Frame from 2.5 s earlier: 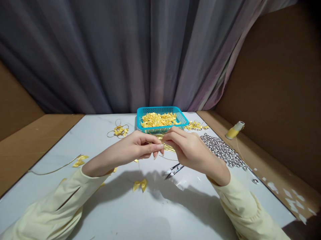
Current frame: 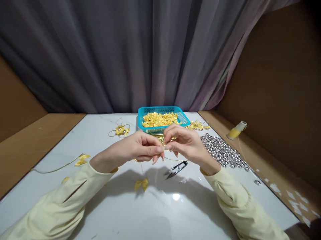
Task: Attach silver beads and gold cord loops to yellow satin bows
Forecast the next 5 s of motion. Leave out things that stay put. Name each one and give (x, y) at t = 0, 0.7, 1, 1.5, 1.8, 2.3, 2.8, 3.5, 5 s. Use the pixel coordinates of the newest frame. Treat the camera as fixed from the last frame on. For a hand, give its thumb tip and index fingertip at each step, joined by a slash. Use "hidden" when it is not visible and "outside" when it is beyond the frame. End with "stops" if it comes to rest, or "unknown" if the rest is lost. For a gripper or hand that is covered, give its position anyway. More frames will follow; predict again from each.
thin gold thread: (164, 147) (165, 146) (164, 145) (162, 147) (160, 144) (158, 143) (161, 152) (160, 150) (166, 140)
left hand: (166, 150)/(160, 161) (164, 148)/(164, 158) (164, 148)/(163, 156) (159, 145)/(151, 158) (161, 144)/(159, 151) (159, 143)/(155, 140) (159, 152)/(153, 162) (159, 149)/(152, 157) (164, 144)/(165, 151)
right hand: (165, 147)/(167, 145) (169, 142)/(172, 142) (167, 144)/(170, 143) (170, 151)/(178, 152) (159, 154)/(158, 137) (159, 155)/(155, 143) (175, 157)/(169, 164) (160, 153)/(168, 158) (180, 147)/(170, 147)

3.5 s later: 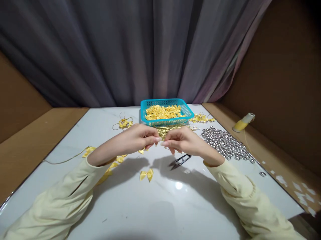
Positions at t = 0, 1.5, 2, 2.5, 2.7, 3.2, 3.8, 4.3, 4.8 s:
thin gold thread: (161, 141) (166, 132) (168, 137) (166, 129) (165, 127) stops
left hand: (159, 140)/(153, 149) (165, 135)/(166, 143) (166, 141)/(167, 146) (168, 131)/(166, 139) (165, 127)/(166, 133) (166, 126)/(165, 134) (165, 126)/(166, 131) (163, 124)/(164, 128) (164, 127)/(165, 129)
right hand: (160, 144)/(169, 149) (182, 138)/(171, 139) (178, 138)/(175, 142) (168, 128)/(173, 135) (164, 135)/(166, 130) (165, 131)/(170, 128) (165, 128)/(170, 124) (165, 127)/(170, 124) (164, 129)/(171, 129)

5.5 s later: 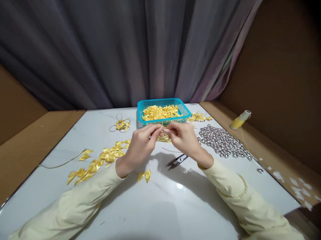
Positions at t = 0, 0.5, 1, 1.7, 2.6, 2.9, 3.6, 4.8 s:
thin gold thread: (163, 127) (162, 126) (164, 128) (164, 128) (163, 127) (166, 129) (164, 131) (165, 137)
left hand: (161, 130)/(164, 131) (159, 129)/(163, 131) (161, 131)/(165, 131) (161, 134)/(165, 135) (164, 128)/(164, 139) (167, 131)/(164, 141) (166, 135)/(162, 144) (158, 140)/(162, 146)
right hand: (166, 130)/(169, 137) (168, 129)/(165, 131) (167, 131)/(165, 140) (166, 131)/(165, 138) (170, 131)/(164, 130) (173, 132)/(167, 130) (177, 135)/(163, 127) (180, 143)/(173, 146)

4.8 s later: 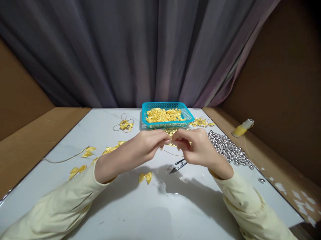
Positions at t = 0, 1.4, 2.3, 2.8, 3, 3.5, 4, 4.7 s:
thin gold thread: (170, 139) (171, 133) (170, 129) (169, 130) (169, 130) (171, 133) (168, 133) (167, 129)
left hand: (164, 141)/(167, 148) (170, 135)/(168, 145) (170, 133)/(168, 144) (173, 132)/(167, 145) (171, 133)/(165, 145) (172, 136)/(171, 143) (167, 131)/(167, 140) (165, 133)/(167, 140)
right hand: (184, 146)/(178, 148) (176, 136)/(173, 136) (175, 135)/(173, 135) (174, 131)/(174, 134) (176, 133)/(173, 133) (180, 135)/(175, 134) (177, 139)/(181, 147) (178, 137)/(171, 137)

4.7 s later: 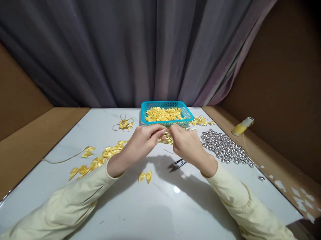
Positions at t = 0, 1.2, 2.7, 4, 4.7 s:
left hand: (165, 132)/(166, 140) (169, 130)/(168, 137) (166, 130)/(168, 134) (166, 135)/(169, 135) (166, 136)/(171, 134)
right hand: (177, 136)/(171, 136) (168, 136)/(170, 132) (171, 132)/(172, 139) (168, 126)/(172, 128) (170, 129)/(174, 133)

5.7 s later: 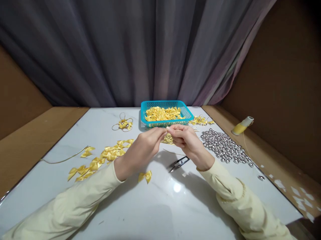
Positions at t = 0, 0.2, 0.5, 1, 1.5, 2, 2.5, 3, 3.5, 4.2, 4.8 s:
thin gold thread: (167, 129) (168, 129) (169, 130) (169, 130) (167, 131) (170, 135) stops
left hand: (164, 135)/(169, 137) (163, 133)/(169, 135) (165, 132)/(166, 136) (171, 133)/(169, 139) (169, 131)/(168, 138) (171, 134)/(168, 144) (172, 137)/(169, 146) stops
right hand: (168, 129)/(172, 133) (170, 130)/(175, 133) (172, 129)/(177, 132) (173, 128)/(176, 130) (178, 124)/(176, 116) (169, 141)/(172, 134) (172, 140)/(175, 138) (173, 143)/(175, 141) (175, 140)/(178, 140) (176, 139)/(175, 136) (172, 140)/(176, 138)

